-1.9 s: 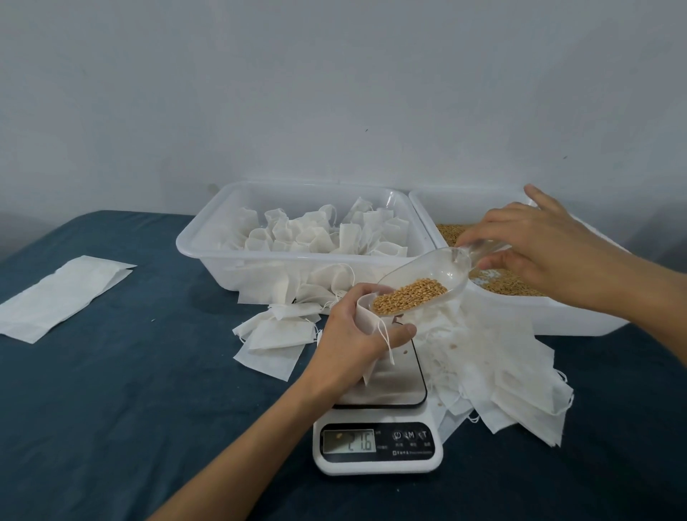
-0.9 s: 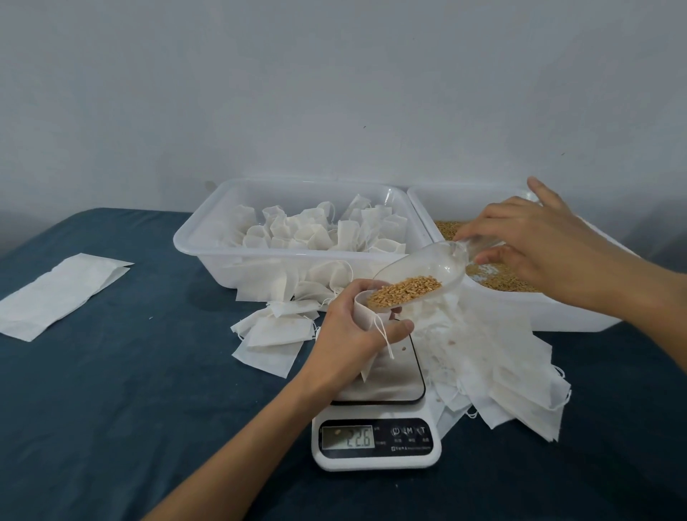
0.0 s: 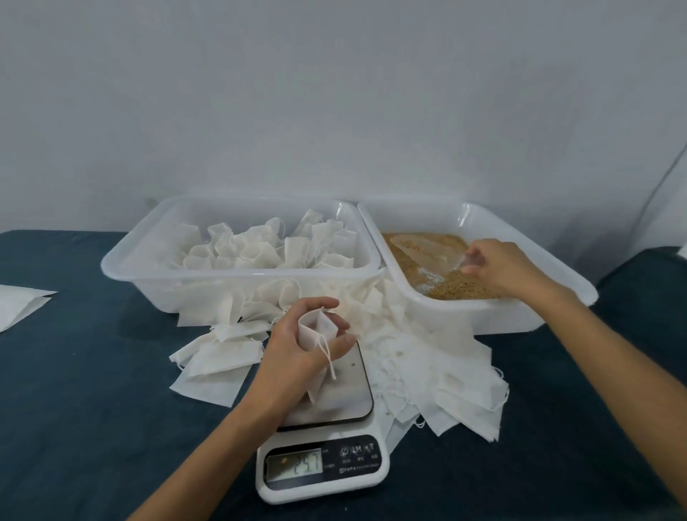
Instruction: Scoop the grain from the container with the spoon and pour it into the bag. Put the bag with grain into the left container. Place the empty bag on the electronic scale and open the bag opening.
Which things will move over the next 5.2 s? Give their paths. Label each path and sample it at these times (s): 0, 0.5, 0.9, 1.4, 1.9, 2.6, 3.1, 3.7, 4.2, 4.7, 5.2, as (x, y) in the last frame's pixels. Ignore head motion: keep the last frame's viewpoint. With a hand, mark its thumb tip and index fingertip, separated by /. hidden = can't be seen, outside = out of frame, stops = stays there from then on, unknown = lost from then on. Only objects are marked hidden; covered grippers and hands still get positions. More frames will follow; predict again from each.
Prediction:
clear plastic scoop: (429, 254) (435, 281) stops
white drawstring bag: (317, 349) (313, 347) (269, 287) (168, 248) (174, 241) hidden hidden hidden hidden hidden hidden
white drawstring bag: (223, 357) (223, 357) (223, 357) (223, 357) (223, 357) (230, 329) (348, 308) (337, 302) (329, 308) (337, 314) (336, 323)
left hand: (350, 338)/(339, 306) (316, 300)/(341, 306) (260, 226)/(294, 249) (151, 221)/(168, 223) (167, 248)/(167, 257) (216, 314)/(226, 321) (331, 296)/(341, 295) (321, 316)/(308, 334) (313, 304)/(313, 303) (350, 329)/(343, 326) (327, 318)/(329, 324)
right hand: (460, 270)/(465, 261) (452, 274)/(457, 262) (359, 296)/(353, 291) (356, 304)/(345, 302) (354, 306)/(342, 305) (344, 316)/(335, 315) (351, 308)/(350, 293) (370, 289)/(369, 303) (357, 308)/(354, 303) (347, 317)/(353, 324) (351, 319)/(360, 316)

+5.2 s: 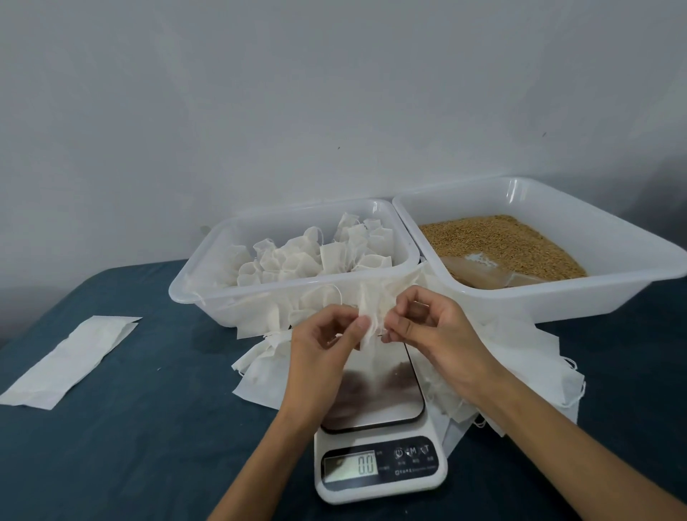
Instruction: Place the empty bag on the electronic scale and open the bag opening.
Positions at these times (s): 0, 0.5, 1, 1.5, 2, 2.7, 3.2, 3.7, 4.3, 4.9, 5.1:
clear plastic scoop: (478, 273) (478, 273) (478, 273) (478, 273) (478, 273) (478, 273) (478, 273) (478, 273) (478, 273) (484, 271) (481, 259)
white drawstring bag: (371, 325) (374, 338) (373, 335) (382, 308) (382, 314) (373, 314) (373, 308) (379, 309) (370, 339) (342, 323) (334, 322)
left hand: (365, 320)/(366, 327) (377, 321)/(379, 334) (363, 315)/(367, 328) (362, 315)/(365, 307) (361, 347)/(381, 314) (351, 328)/(354, 297) (346, 324)/(350, 295) (351, 322)/(353, 296) (383, 358)/(388, 314) (388, 330)/(376, 309) (378, 327)/(374, 314)
right hand: (387, 320)/(397, 316) (376, 331)/(392, 325) (387, 320)/(370, 314) (389, 308)/(382, 297) (389, 316)/(411, 312) (393, 302)/(389, 307) (401, 297)/(415, 328) (401, 294)/(410, 324) (397, 267)/(371, 320) (520, 286)/(528, 275) (519, 271)/(533, 268)

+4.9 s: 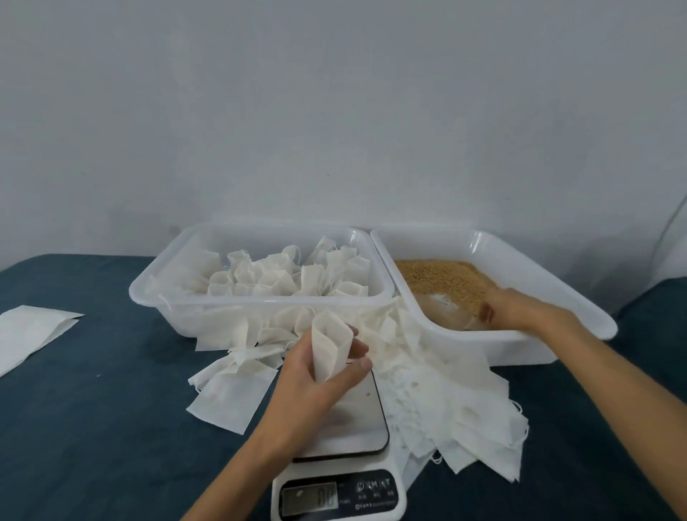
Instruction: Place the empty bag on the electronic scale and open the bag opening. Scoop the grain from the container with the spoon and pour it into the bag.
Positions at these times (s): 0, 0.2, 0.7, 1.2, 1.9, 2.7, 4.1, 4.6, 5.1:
clear plastic scoop: (448, 312) (446, 300) (463, 278) (436, 295) (453, 293) (396, 312) (385, 320) stops
white drawstring bag: (330, 348) (322, 347) (328, 343) (331, 346) (332, 347) (336, 363) (333, 372) stops
right hand: (478, 330)/(485, 321) (478, 316)/(490, 315) (490, 282)/(486, 274) (456, 304)/(460, 297) (489, 308)/(482, 300) (442, 299)/(419, 285) (438, 297)/(410, 287) stops

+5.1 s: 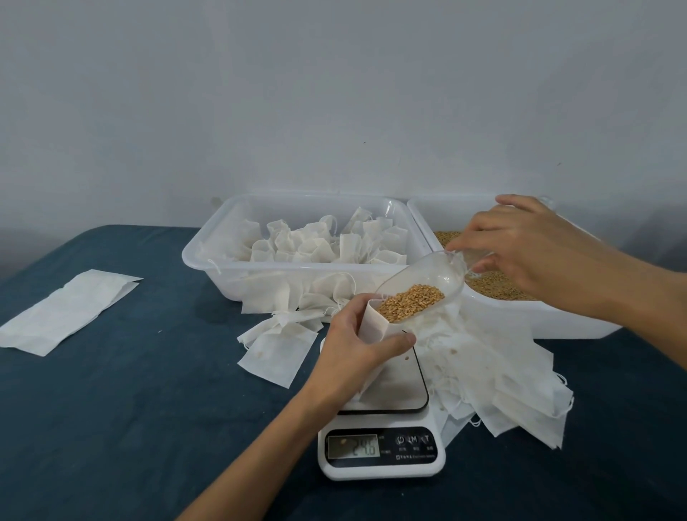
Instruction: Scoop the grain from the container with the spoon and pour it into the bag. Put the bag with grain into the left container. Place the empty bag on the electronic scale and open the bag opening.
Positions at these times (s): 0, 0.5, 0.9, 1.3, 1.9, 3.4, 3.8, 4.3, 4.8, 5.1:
clear plastic scoop: (424, 287) (426, 289) (464, 253) (492, 280) (499, 280) stops
white drawstring bag: (372, 336) (373, 343) (376, 341) (382, 348) (256, 224) (253, 244) stops
white drawstring bag: (277, 356) (277, 356) (277, 356) (277, 356) (277, 356) (360, 314) (390, 298) (399, 312) (390, 302) (392, 300)
left hand: (413, 336)/(396, 303) (411, 340)/(394, 299) (406, 340)/(395, 301) (394, 317)/(412, 331) (258, 198)/(266, 206) (331, 278)/(342, 263) (381, 287)/(378, 275) (393, 294)/(393, 295) (382, 295)/(382, 278) (392, 299)/(386, 271)
right hand: (479, 263)/(451, 252) (474, 271)/(450, 258) (500, 270)/(488, 259) (526, 291)/(529, 290) (407, 268)/(405, 297) (395, 289)/(400, 309) (393, 288)/(389, 289) (396, 293)/(404, 292) (382, 308)/(390, 296) (390, 296)/(391, 294)

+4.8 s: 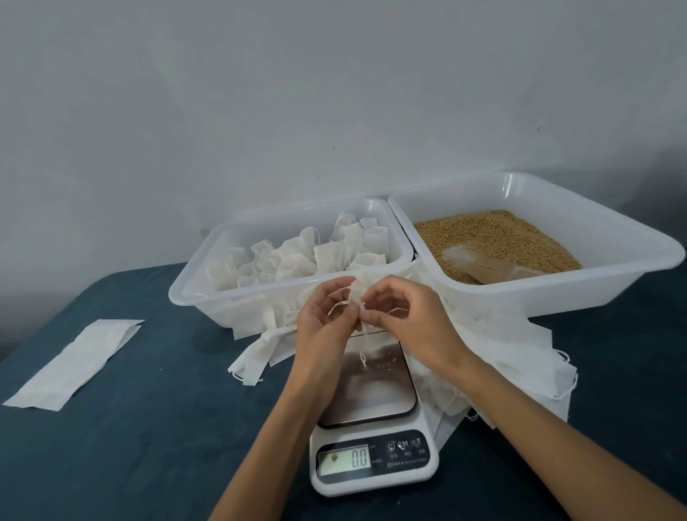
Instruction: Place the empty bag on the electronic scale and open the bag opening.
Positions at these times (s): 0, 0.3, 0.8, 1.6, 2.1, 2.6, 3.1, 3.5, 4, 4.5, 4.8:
white drawstring bag: (362, 308) (362, 306) (364, 306) (355, 286) (359, 281) (360, 282) (359, 287) (363, 288) (360, 295) (373, 299) (376, 316)
left hand: (358, 301)/(357, 283) (365, 304)/(358, 276) (363, 319)/(357, 273) (351, 300)/(334, 278) (342, 297)/(340, 279) (346, 303)/(353, 286) (345, 305)/(350, 277) (340, 303)/(347, 279) (329, 299)/(334, 275) (384, 328)/(367, 273) (388, 332)/(389, 304)
right hand: (359, 314)/(364, 300) (363, 301)/(365, 299) (373, 301)/(378, 298) (383, 283)/(386, 280) (390, 269)/(394, 279) (392, 264)/(389, 279) (382, 280)/(381, 285) (383, 279)/(373, 285) (373, 284)/(394, 314) (395, 263)/(389, 301) (400, 235)/(373, 310)

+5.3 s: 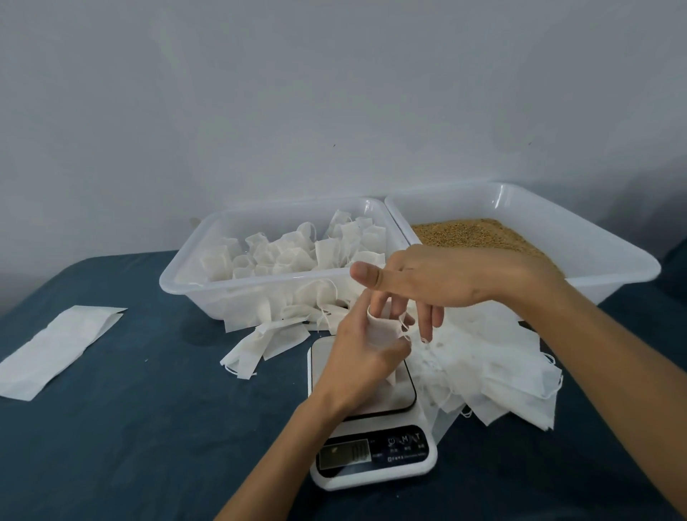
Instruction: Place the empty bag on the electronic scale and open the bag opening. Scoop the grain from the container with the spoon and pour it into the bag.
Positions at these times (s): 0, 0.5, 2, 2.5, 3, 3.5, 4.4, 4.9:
clear plastic scoop: (469, 268) (464, 268) (484, 274) (488, 248) (429, 253) (412, 266) (404, 270) (404, 272)
white drawstring bag: (386, 338) (368, 328) (363, 326) (361, 323) (366, 326) stops
left hand: (402, 338)/(403, 304) (399, 319)/(385, 288) (387, 323)/(377, 280) (387, 318)/(378, 282) (394, 320)/(383, 284) (392, 320)/(380, 288) (389, 319)/(375, 291) (397, 321)/(378, 287)
right hand: (354, 267)/(372, 322) (477, 275)/(481, 256) (514, 273)/(505, 269) (523, 258)/(522, 250) (466, 251)/(454, 246) (458, 243)/(435, 231) (458, 231)/(430, 221) (452, 239)/(428, 222)

